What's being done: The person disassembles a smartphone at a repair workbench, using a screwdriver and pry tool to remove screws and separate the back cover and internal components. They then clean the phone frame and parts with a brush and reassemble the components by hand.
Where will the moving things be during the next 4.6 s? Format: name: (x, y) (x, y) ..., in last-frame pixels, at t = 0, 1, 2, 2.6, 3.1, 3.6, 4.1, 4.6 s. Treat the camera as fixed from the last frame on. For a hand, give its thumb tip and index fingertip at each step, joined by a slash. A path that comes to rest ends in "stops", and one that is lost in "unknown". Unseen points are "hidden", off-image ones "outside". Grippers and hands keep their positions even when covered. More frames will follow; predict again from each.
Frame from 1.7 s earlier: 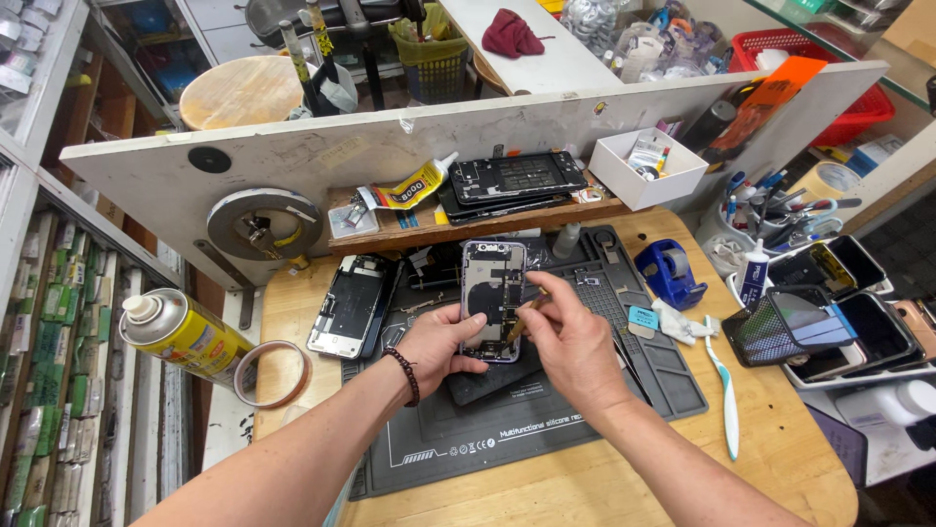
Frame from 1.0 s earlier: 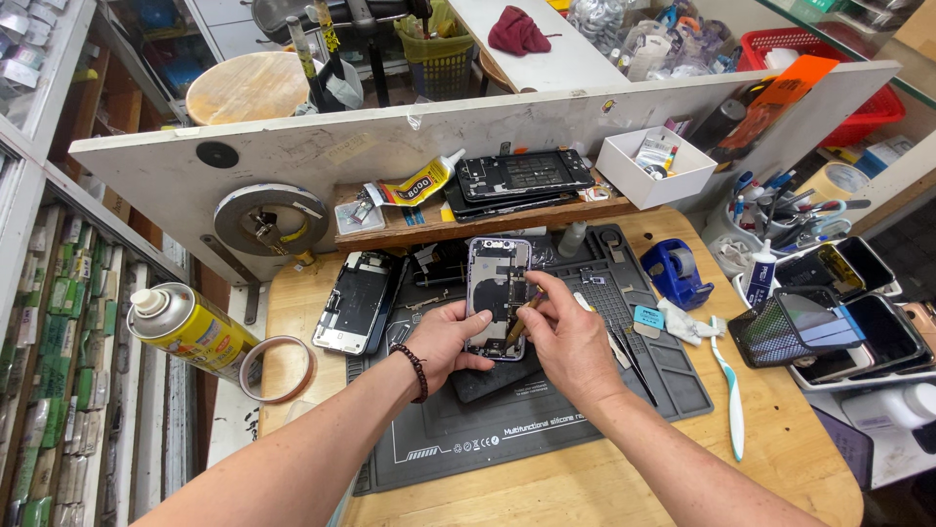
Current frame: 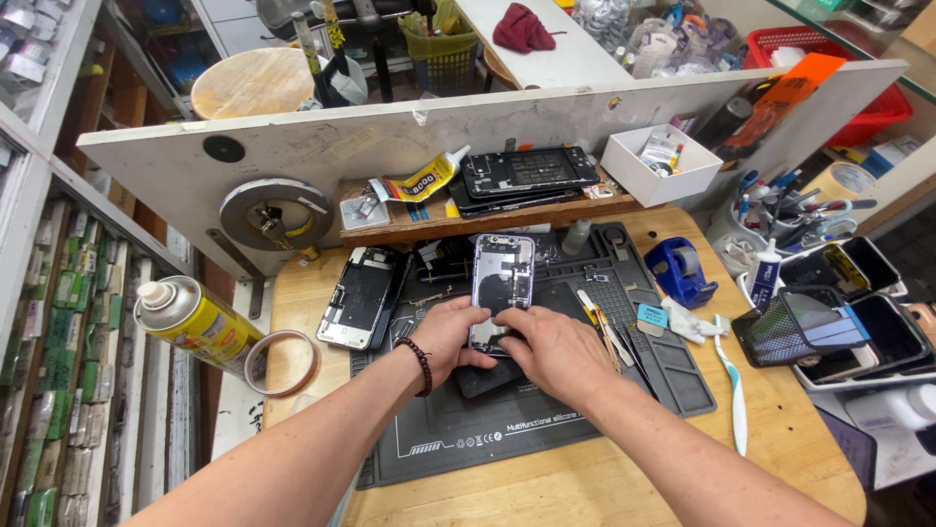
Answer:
opened lavender phone housing: (502, 293) (502, 294) (502, 297) (501, 304) (515, 355) (504, 368) stops
black flex cable assembly: (496, 338) (501, 343) (504, 343) (515, 315) (525, 318) (434, 335) (462, 328) (499, 350)
left hand: (486, 308)/(497, 309) (489, 311)/(502, 311) (490, 311)/(501, 312) (486, 315)/(490, 311) (487, 345)/(486, 329) (386, 316)/(418, 328) (442, 346)/(448, 305) (488, 357)/(491, 344)
right hand: (505, 342)/(500, 322) (507, 338)/(510, 334) (512, 331)/(517, 328) (529, 315)/(537, 310) (536, 310)/(544, 311) (444, 329)/(453, 331) (483, 331)/(489, 333) (509, 338)/(515, 341)

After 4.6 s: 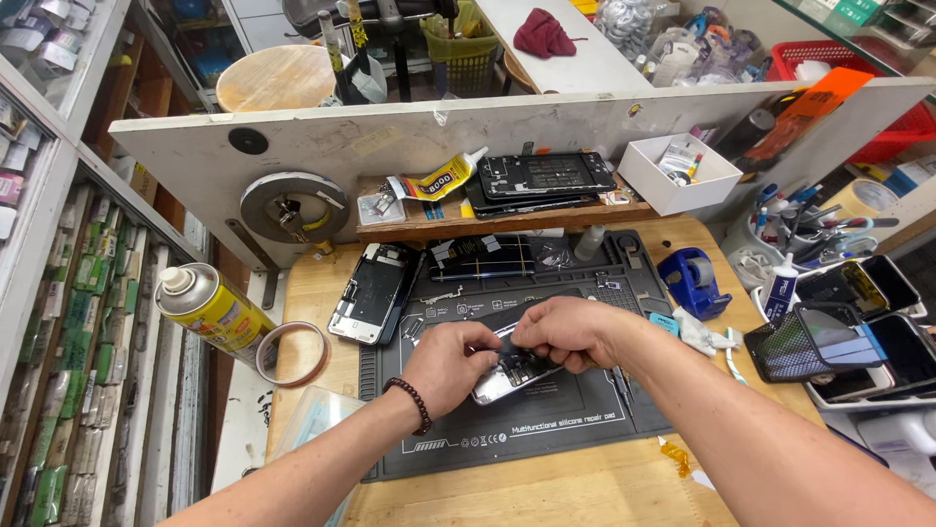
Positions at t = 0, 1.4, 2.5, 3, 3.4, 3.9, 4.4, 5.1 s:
small gold screwdriver: hidden (534, 316) (535, 333) (535, 340) (537, 339) (541, 337) (552, 341) (567, 348)
black flex cable assembly: (506, 351) (496, 326) (504, 347) (507, 351) (508, 342) (509, 339) (508, 347) (510, 331)
left hand: (495, 357)/(499, 345) (461, 344)/(468, 330) (492, 360)/(489, 347) (492, 372)/(492, 353) (490, 377)/(492, 347) (486, 374)/(489, 344) (497, 371)/(492, 359) (485, 344)/(484, 348)
right hand: (517, 340)/(523, 343) (519, 334)/(517, 327) (512, 350)/(518, 345) (520, 357)/(516, 335) (517, 352)/(511, 321) (518, 352)/(515, 314) (513, 350)/(511, 323) (555, 273)/(540, 295)

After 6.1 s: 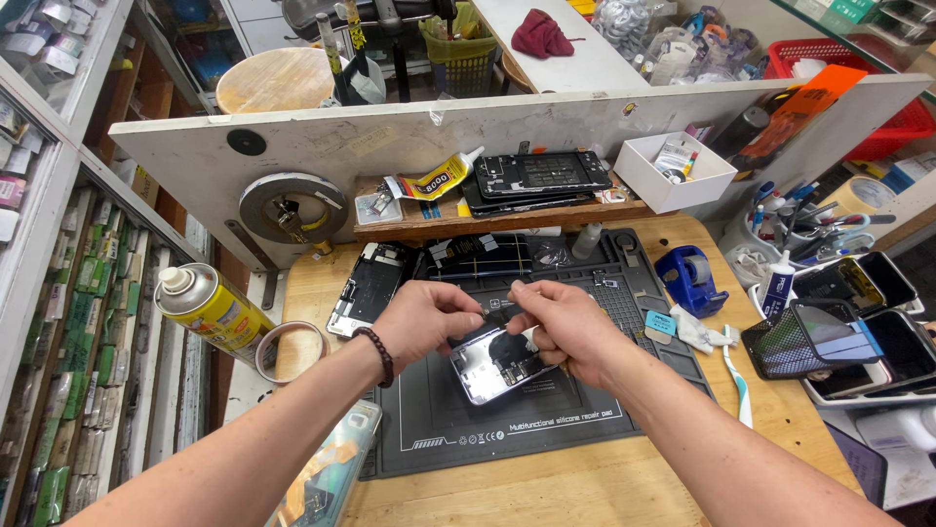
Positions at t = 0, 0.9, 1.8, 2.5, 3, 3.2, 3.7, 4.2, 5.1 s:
small gold screwdriver: hidden (576, 394) (502, 312) (488, 309) (509, 333) (525, 312) (574, 307) (581, 298) (603, 305)
black flex cable assembly: (497, 316) (501, 347) (464, 301) (451, 299) (459, 314) (466, 305) (526, 300) (537, 289) (620, 275)
left hand: (477, 320)/(477, 319) (485, 362)/(484, 356) (453, 322)/(449, 315) (446, 331)/(433, 293) (457, 338)/(448, 298) (465, 331)/(457, 292) (521, 331)/(513, 274) (505, 308)/(505, 293) (484, 336)/(488, 328)
right hand: (518, 289)/(512, 304) (512, 337)/(511, 341) (499, 326)/(496, 318) (486, 320)/(489, 315) (500, 349)/(498, 347) (507, 324)/(507, 327) (543, 314)/(547, 308) (551, 301)/(554, 298) (636, 279)/(639, 286)

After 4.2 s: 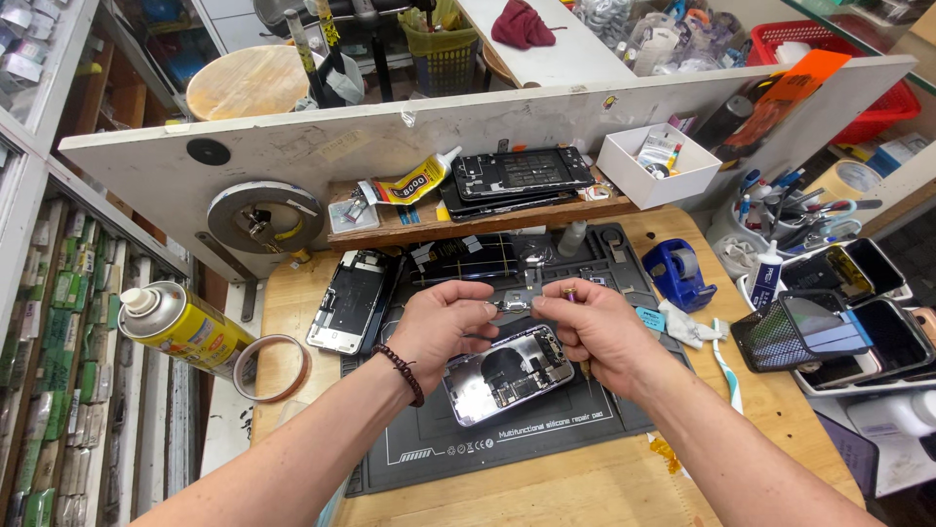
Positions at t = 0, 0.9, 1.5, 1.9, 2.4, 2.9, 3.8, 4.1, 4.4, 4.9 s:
opened lavender phone housing: (507, 375) (507, 375) (511, 374) (495, 358) (489, 338) (498, 336) (496, 339) (497, 337) (498, 348) (500, 346)
small gold screwdriver: (569, 297) (592, 302) (604, 305) (566, 353) (539, 349) (560, 375) (542, 346) (537, 338) (531, 327) (550, 345)
black flex cable assembly: (519, 296) (608, 271) (616, 278) stops
left hand: (492, 311)/(492, 295) (472, 340)/(476, 331) (477, 358)/(479, 348) (456, 338)/(456, 341) (458, 337)/(460, 342) (459, 341)/(464, 324) (464, 364)/(469, 337) (463, 367)/(473, 342) (461, 362)/(471, 339) (461, 350)/(466, 334)
right hand: (539, 302)/(541, 298) (625, 273)/(628, 280) (584, 312)/(592, 323) (541, 362)/(554, 380) (509, 357)/(517, 365) (519, 354)/(525, 363) (476, 357)/(481, 349) (476, 354)/(480, 352) (513, 332)/(528, 332) (519, 360)/(536, 357)

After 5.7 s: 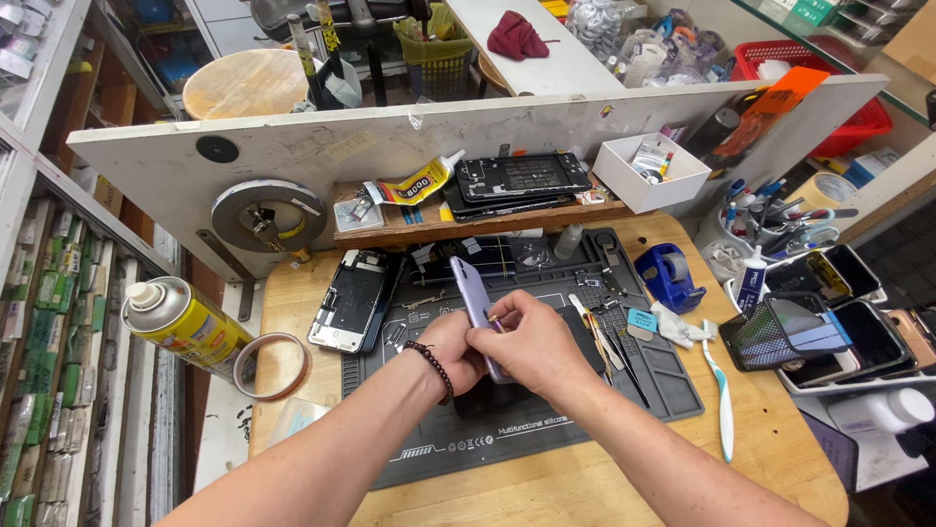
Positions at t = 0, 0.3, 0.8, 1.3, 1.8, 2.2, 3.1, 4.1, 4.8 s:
opened lavender phone housing: (480, 310) (484, 312) (511, 319) (524, 333) (521, 337) (523, 338) (531, 337) (531, 350) (530, 354)
small gold screwdriver: (499, 324) (506, 320) hidden hidden hidden hidden (584, 407) hidden (573, 356)
left hand: (486, 318)/(508, 315) (475, 319)/(499, 319) (444, 319)/(462, 319) (453, 306)/(459, 304) (465, 302)/(476, 301) (462, 278)/(465, 287) (474, 270)/(469, 277) (501, 357)/(493, 347) (525, 398)/(502, 346)
right hand: (474, 336)/(489, 325) (487, 325)/(488, 319) (535, 323)/(528, 322) (549, 343)/(541, 345) (545, 343)/(538, 347) (547, 343)/(540, 346) (554, 341)/(548, 341) (555, 362)/(553, 365) (547, 368)/(563, 376)

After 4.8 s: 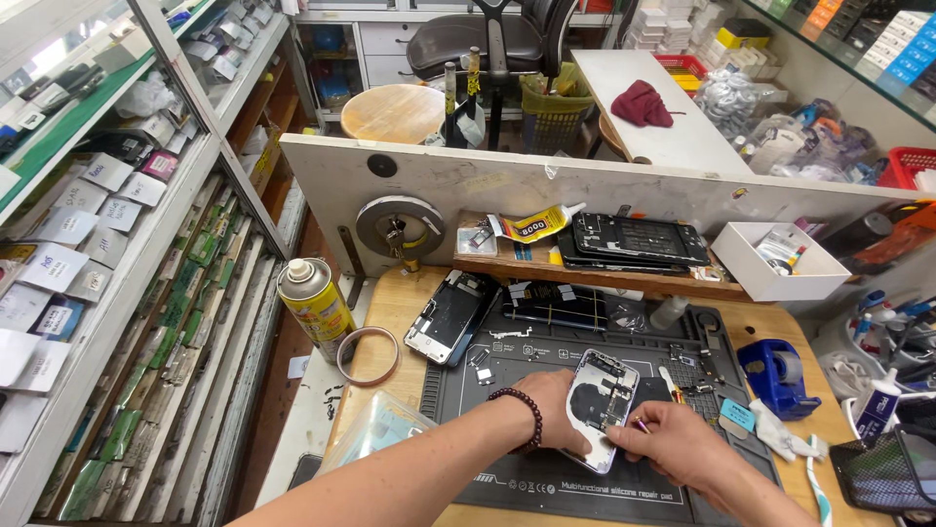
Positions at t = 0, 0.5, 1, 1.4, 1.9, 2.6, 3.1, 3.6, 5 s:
opened lavender phone housing: (597, 410) (604, 411) (604, 412) (606, 413) (608, 412) (604, 412) (595, 406) (590, 405) (611, 367)
left hand: (585, 453)/(569, 394) (583, 476)/(565, 391) (575, 473)/(567, 385) (576, 475)/(572, 383) (577, 472)/(572, 379) (574, 471)/(569, 384) (561, 459)/(578, 372) (557, 412)/(571, 374) (574, 381)/(588, 371)
right hand: (612, 430)/(627, 444) (627, 396)/(645, 426) (630, 401)/(644, 428) (632, 402)/(646, 430) (632, 403)/(648, 428) (630, 402)/(646, 426) (623, 399)/(639, 423) (622, 397)/(628, 426) (629, 395)/(626, 387)

